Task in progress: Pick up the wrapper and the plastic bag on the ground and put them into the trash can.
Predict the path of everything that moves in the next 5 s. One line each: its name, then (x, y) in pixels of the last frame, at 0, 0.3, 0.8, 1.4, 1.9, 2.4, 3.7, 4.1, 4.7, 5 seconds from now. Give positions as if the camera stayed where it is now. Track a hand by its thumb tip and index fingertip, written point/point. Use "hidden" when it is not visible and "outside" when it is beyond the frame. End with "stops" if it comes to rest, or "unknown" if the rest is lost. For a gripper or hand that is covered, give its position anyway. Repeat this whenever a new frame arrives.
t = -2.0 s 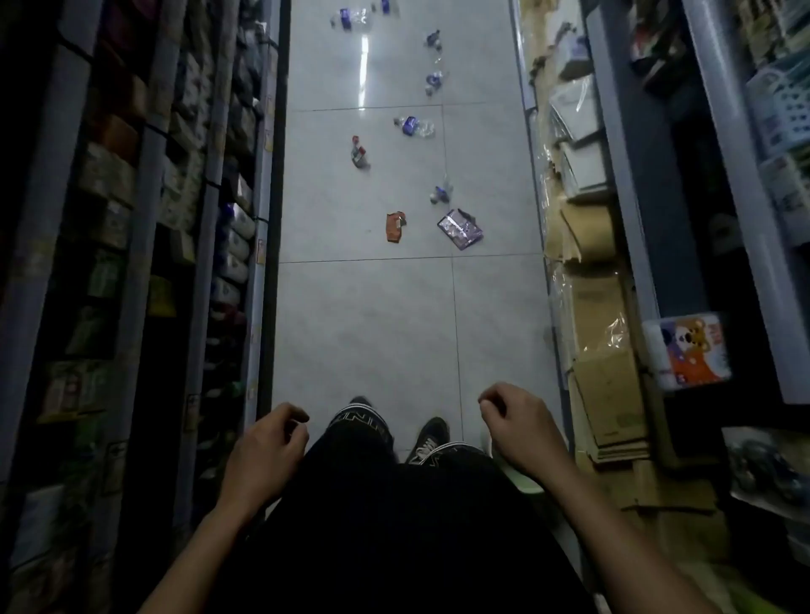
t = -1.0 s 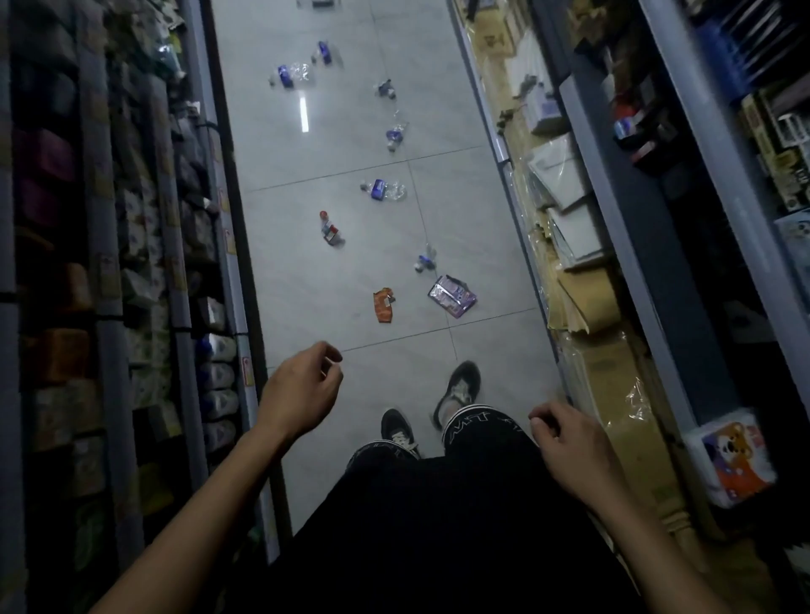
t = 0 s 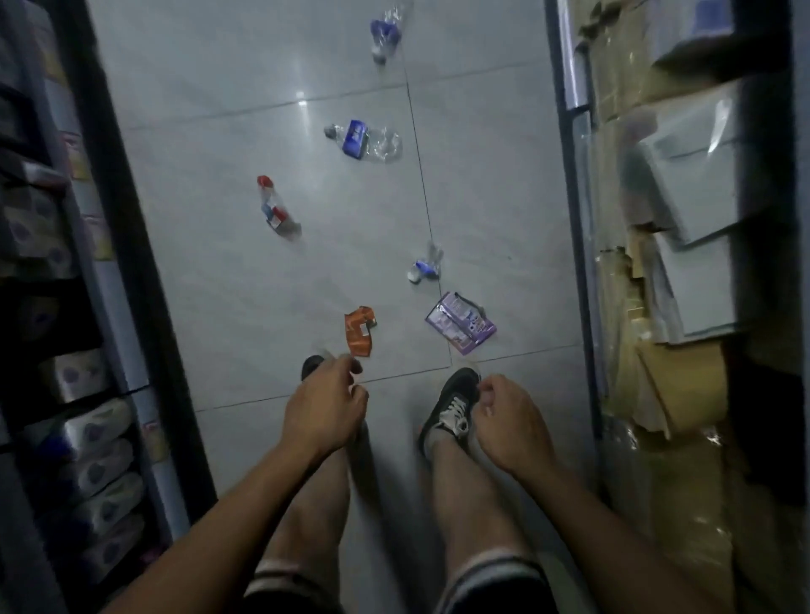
orange wrapper: (359, 330) (359, 330) (378, 326) (397, 353) outside outside outside outside outside outside
purple plastic bag: (461, 322) (461, 322) (446, 324) (460, 364) (600, 520) outside outside outside outside outside
left hand: (359, 381)/(361, 369) (379, 334)/(367, 318) (384, 331)/(377, 317) (405, 360)/(396, 362) outside unknown
right hand: (479, 405)/(478, 391) (444, 344)/(470, 319) (449, 344)/(461, 312) (467, 397)/(495, 346) outside/(782, 603) outside outside outside outside outside

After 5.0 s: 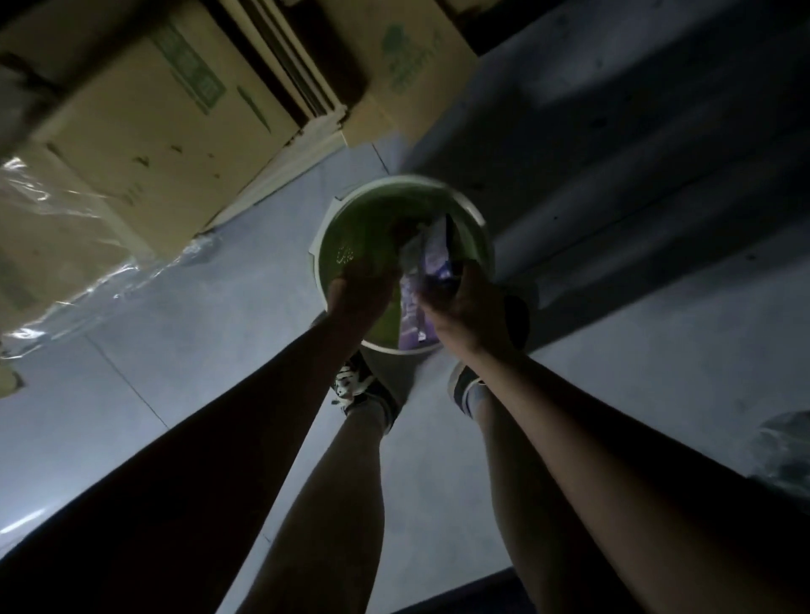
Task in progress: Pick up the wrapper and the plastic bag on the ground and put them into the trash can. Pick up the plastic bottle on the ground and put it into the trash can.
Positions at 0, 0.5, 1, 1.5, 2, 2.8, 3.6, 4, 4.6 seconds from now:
orange wrapper: (397, 311) (424, 241) hidden hidden hidden hidden hidden hidden hidden
purple plastic bag: (425, 281) (399, 245) (399, 245) (399, 245) (399, 245) (399, 245) hidden hidden hidden
left hand: (404, 264)/(394, 271) (343, 338)/(349, 307) unknown
right hand: (410, 283)/(443, 266) (440, 341)/(474, 315) outside unknown

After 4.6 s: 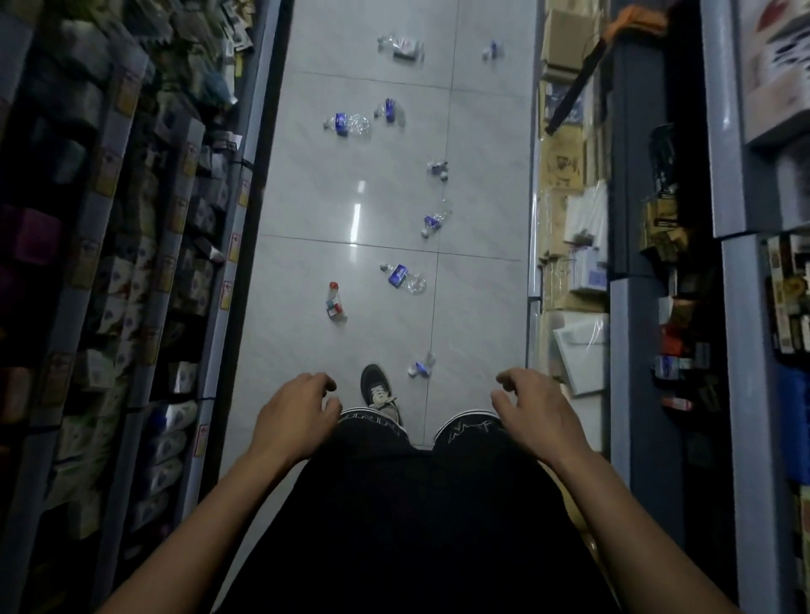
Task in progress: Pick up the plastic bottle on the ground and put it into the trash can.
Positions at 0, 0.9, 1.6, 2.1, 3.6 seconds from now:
clear bottle with red cap: (334, 303) (334, 303) (333, 295) (347, 309) (404, 272)
small crushed bottle with blue label: (421, 367) (421, 367) (424, 359) (409, 343) (424, 411)
left hand: (333, 391)/(331, 380) (394, 306)/(390, 310) (350, 304)/(331, 286) (347, 311)/(346, 301) (373, 277)/(408, 255)
right hand: (495, 389)/(499, 378) (437, 337)/(437, 341) (413, 359)/(425, 359) (402, 339)/(413, 343) (406, 414)/(437, 414)

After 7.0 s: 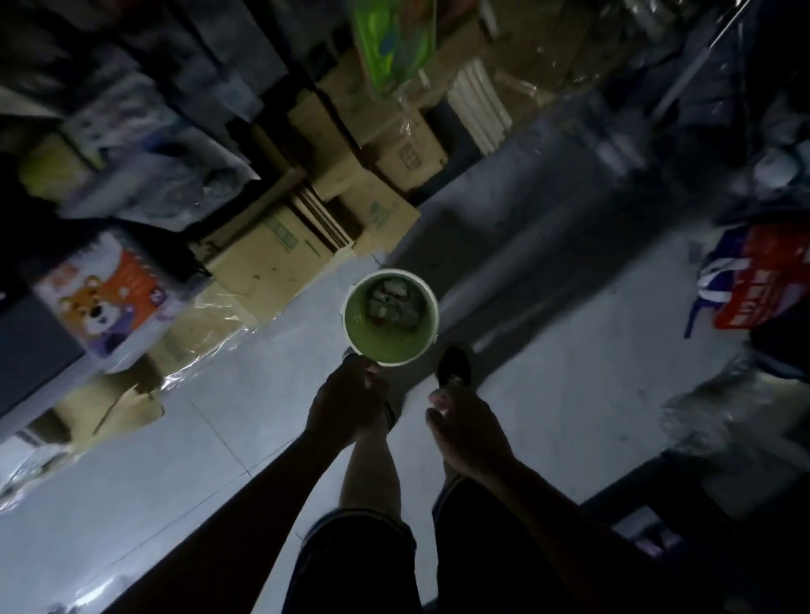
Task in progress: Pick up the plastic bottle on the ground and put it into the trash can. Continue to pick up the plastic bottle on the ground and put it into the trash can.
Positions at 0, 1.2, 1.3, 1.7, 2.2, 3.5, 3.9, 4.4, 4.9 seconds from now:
left hand: (377, 375)/(376, 369) outside outside outside outside outside outside outside outside
right hand: (428, 408)/(428, 402) outside outside outside outside outside outside outside outside

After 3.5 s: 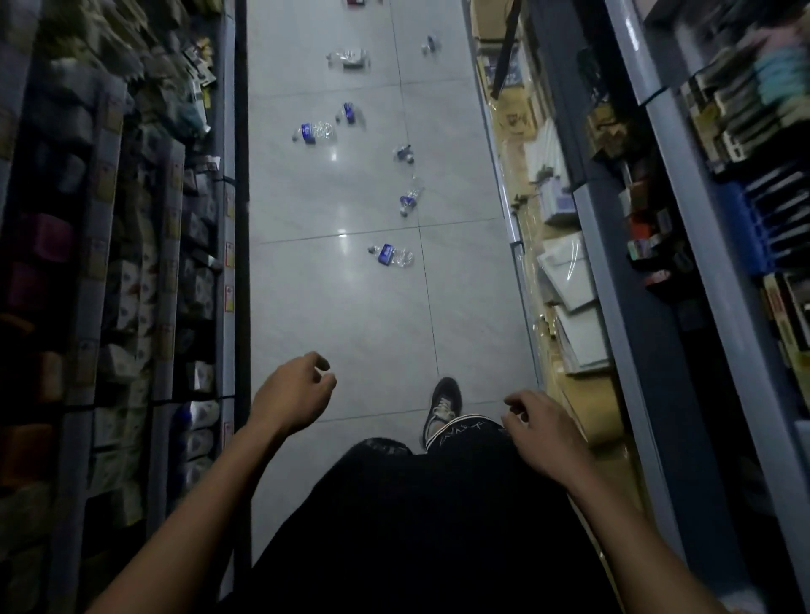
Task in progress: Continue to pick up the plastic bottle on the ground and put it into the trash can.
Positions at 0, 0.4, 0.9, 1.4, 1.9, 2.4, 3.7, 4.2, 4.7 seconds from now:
clear bottle with blue label and white cap: (391, 256) (391, 256) (391, 256) (391, 256) (391, 256) (389, 254) (352, 80) (288, 36) (297, 47)
crumpled clear bottle with blue label: (409, 200) (409, 200) (409, 200) (409, 200) (409, 200) (409, 200) (390, 52) (375, 36) (385, 118)
left hand: (331, 368)/(329, 362) (325, 302)/(323, 304) (302, 137)/(301, 146) (353, 45)/(351, 59) (383, 136)/(386, 140) (390, 233)/(384, 257) (355, 74)/(342, 64) (278, 39)/(275, 21) (278, 52)/(287, 32)
right hand: (505, 404)/(504, 392) (472, 227)/(471, 225) (444, 126)/(447, 133) (465, 57)/(466, 71) (419, 122)/(419, 124) (399, 197)/(411, 203) (385, 51)/(402, 57) (365, 39)/(391, 37) (363, 116)/(399, 126)

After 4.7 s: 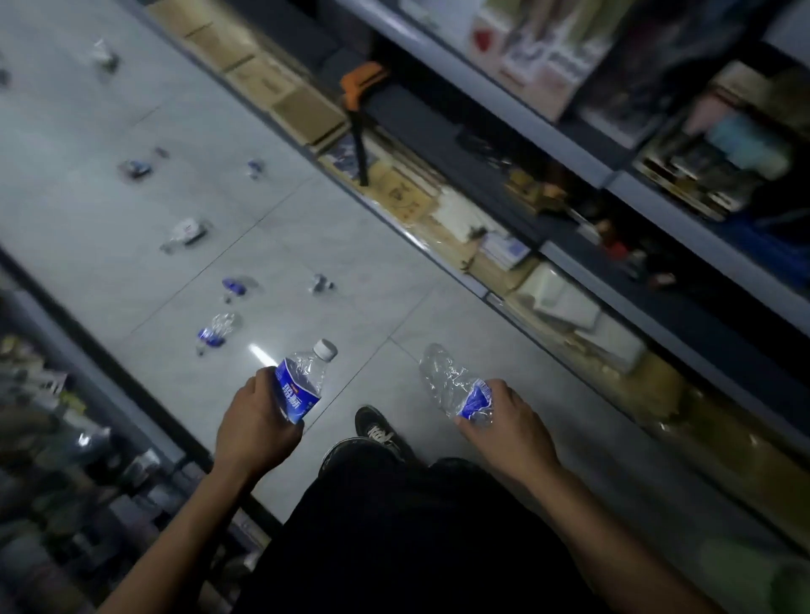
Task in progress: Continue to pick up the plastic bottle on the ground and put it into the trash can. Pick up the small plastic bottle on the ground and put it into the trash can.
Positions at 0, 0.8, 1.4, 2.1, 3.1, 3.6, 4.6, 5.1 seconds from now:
clear bottle with blue label and white cap: (299, 386) (656, 585) outside outside outside outside hidden hidden
crumpled clear bottle with blue label: (458, 389) outside outside outside outside outside hidden hidden
left hand: (296, 418)/(285, 388) (621, 604)/(659, 572) outside outside outside outside outside outside
right hand: (456, 418)/(482, 388) outside outside outside outside outside outside outside

